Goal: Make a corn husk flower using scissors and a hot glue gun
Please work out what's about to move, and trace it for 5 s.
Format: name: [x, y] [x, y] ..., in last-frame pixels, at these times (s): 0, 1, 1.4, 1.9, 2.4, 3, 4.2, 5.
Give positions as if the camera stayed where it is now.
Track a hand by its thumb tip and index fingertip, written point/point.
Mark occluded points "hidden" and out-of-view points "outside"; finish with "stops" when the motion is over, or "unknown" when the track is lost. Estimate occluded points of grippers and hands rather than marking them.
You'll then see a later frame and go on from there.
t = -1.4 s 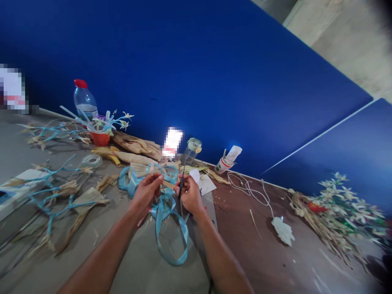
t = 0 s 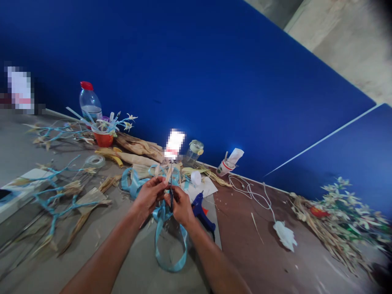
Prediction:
black-handled scissors: [171, 191] [171, 193] [171, 192] [174, 193] [172, 192] [172, 192] [178, 185] [165, 199]
bunch of corn husk petals: [168, 176] [167, 177] [166, 176] [168, 176] [168, 177] [168, 177] [163, 186] [151, 180]
left hand: [171, 183]/[166, 183] [170, 183]/[165, 184] [167, 182]/[163, 183] [168, 181]/[164, 182] [170, 183]/[166, 183] [169, 182]/[165, 183] [164, 177]/[157, 184] [152, 171]/[146, 179]
right hand: [165, 194]/[164, 187] [164, 195]/[164, 190] [165, 195]/[165, 192] [166, 193]/[167, 192] [166, 192]/[165, 192] [165, 193]/[166, 193] [169, 191]/[174, 183] [162, 206]/[162, 198]

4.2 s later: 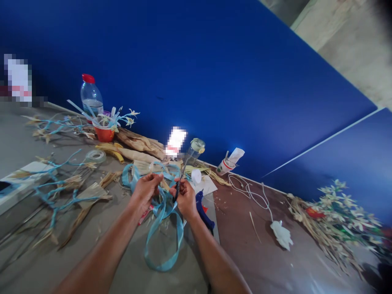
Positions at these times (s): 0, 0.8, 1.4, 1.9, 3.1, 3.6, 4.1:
black-handled scissors: [179, 182] [165, 196] [165, 197] [165, 196] [171, 188] [165, 202] [168, 201]
bunch of corn husk petals: [164, 183] [153, 176] [154, 177] [153, 175] [160, 173] [164, 176] [164, 176]
left hand: [165, 174]/[159, 180] [154, 168]/[148, 175] [155, 169]/[149, 175] [154, 167]/[149, 174] [161, 171]/[156, 175] [168, 175]/[161, 179] [169, 178]/[164, 180]
right hand: [171, 188]/[176, 181] [163, 203]/[163, 194] [162, 203]/[164, 195] [161, 203]/[162, 197] [167, 197]/[172, 185] [165, 198]/[168, 195] [167, 199]/[167, 200]

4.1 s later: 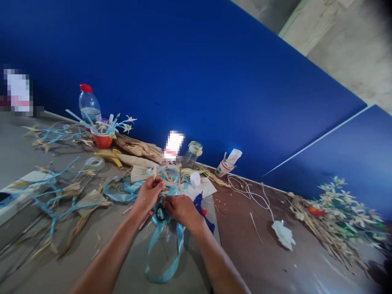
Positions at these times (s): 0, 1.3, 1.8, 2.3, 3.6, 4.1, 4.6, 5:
bunch of corn husk petals: [162, 180] [163, 178] [164, 177] [171, 180] [176, 184] stops
left hand: [167, 182]/[163, 184] [158, 173]/[171, 175] [160, 176]/[169, 177] [169, 183]/[165, 187] [177, 186]/[173, 190] [178, 187]/[174, 192] [173, 182]/[168, 189] [175, 185]/[171, 192]
right hand: [166, 204]/[166, 205] [182, 184]/[182, 188] [183, 184]/[183, 188] [184, 184]/[184, 189] [184, 183]/[184, 188] [185, 184]/[186, 189] [195, 178]/[194, 186] [183, 181]/[182, 188]

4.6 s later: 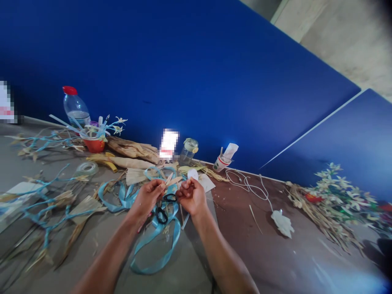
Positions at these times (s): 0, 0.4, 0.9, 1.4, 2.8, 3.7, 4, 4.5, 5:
right hand: [191, 176]/[190, 184] [178, 180]/[178, 187] [174, 184]/[174, 188] [173, 185]/[172, 188] [175, 180]/[172, 185] [175, 183]/[176, 190] [176, 182]/[177, 190] [176, 182]/[177, 189] [175, 182]/[173, 186]

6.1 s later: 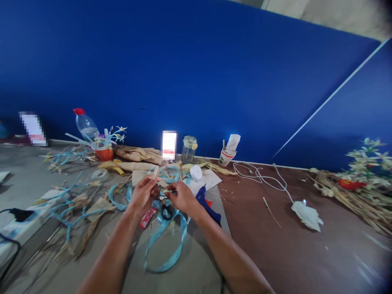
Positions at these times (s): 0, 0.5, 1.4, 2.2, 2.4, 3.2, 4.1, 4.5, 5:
black-handled scissors: [166, 207] [166, 207] [168, 185] [163, 191] [163, 191] [162, 192] [164, 207] [170, 204] [170, 204]
left hand: [159, 177]/[158, 180] [155, 176]/[153, 180] [160, 177]/[162, 176] [153, 175]/[155, 176] [153, 175]/[154, 177] [153, 175]/[155, 177] [160, 177]/[154, 181] [169, 181]/[164, 183] [156, 175]/[158, 178]
right hand: [167, 193]/[168, 191] [175, 197]/[168, 191] [174, 186]/[170, 176] [159, 196]/[159, 186] [158, 197]/[160, 186] [159, 197]/[158, 191] [164, 201]/[167, 196] [170, 183]/[166, 181] [176, 179]/[173, 178]

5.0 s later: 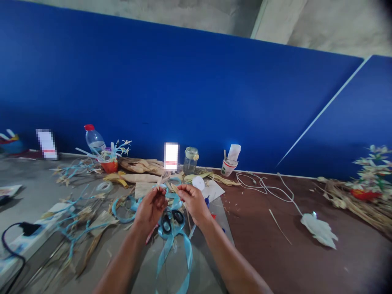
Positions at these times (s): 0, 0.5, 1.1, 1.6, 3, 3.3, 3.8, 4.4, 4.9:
bunch of corn husk petals: [164, 187] [169, 187] [174, 190] stops
left hand: [159, 188]/[160, 190] [167, 193]/[165, 195] [173, 198]/[170, 197] [173, 200]/[171, 200] [173, 200]/[171, 199] [173, 200]/[172, 199] [174, 200]/[172, 199] stops
right hand: [178, 191]/[175, 190] [179, 189]/[180, 193] [179, 191]/[180, 194] [178, 193]/[178, 195] [175, 194]/[176, 197] stops

